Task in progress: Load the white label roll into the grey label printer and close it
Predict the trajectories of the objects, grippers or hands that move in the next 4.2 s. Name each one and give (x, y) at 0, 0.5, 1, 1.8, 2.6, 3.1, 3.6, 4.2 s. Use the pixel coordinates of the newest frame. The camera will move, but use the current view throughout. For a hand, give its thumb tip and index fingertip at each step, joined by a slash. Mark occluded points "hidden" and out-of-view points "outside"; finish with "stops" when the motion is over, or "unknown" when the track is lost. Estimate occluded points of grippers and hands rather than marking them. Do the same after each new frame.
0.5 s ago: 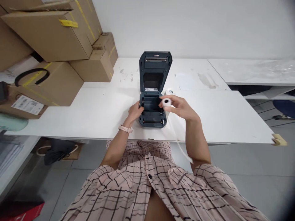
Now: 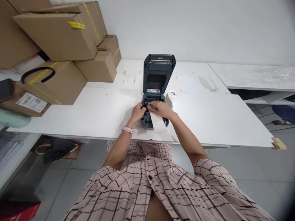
left hand: (144, 108)/(146, 103) (147, 107)/(145, 101) (147, 107)/(145, 101) (149, 107)/(145, 101) (148, 107)/(147, 101) (148, 107)/(148, 102) (149, 107)/(148, 101) (154, 124)/(143, 109)
right hand: (151, 109)/(147, 105) (150, 126)/(146, 121) (150, 128)/(146, 123) (154, 128)/(150, 123) (155, 127)/(153, 125) (157, 138)/(147, 124) (157, 135)/(148, 125) (178, 49)/(166, 55)

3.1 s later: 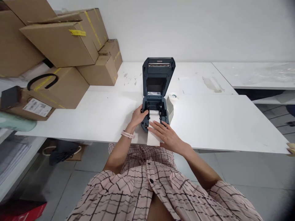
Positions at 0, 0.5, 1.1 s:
left hand: (148, 110)/(149, 105) (149, 110)/(149, 104) (153, 128)/(143, 113)
right hand: (158, 143)/(147, 128) (157, 140)/(148, 130) (177, 51)/(166, 57)

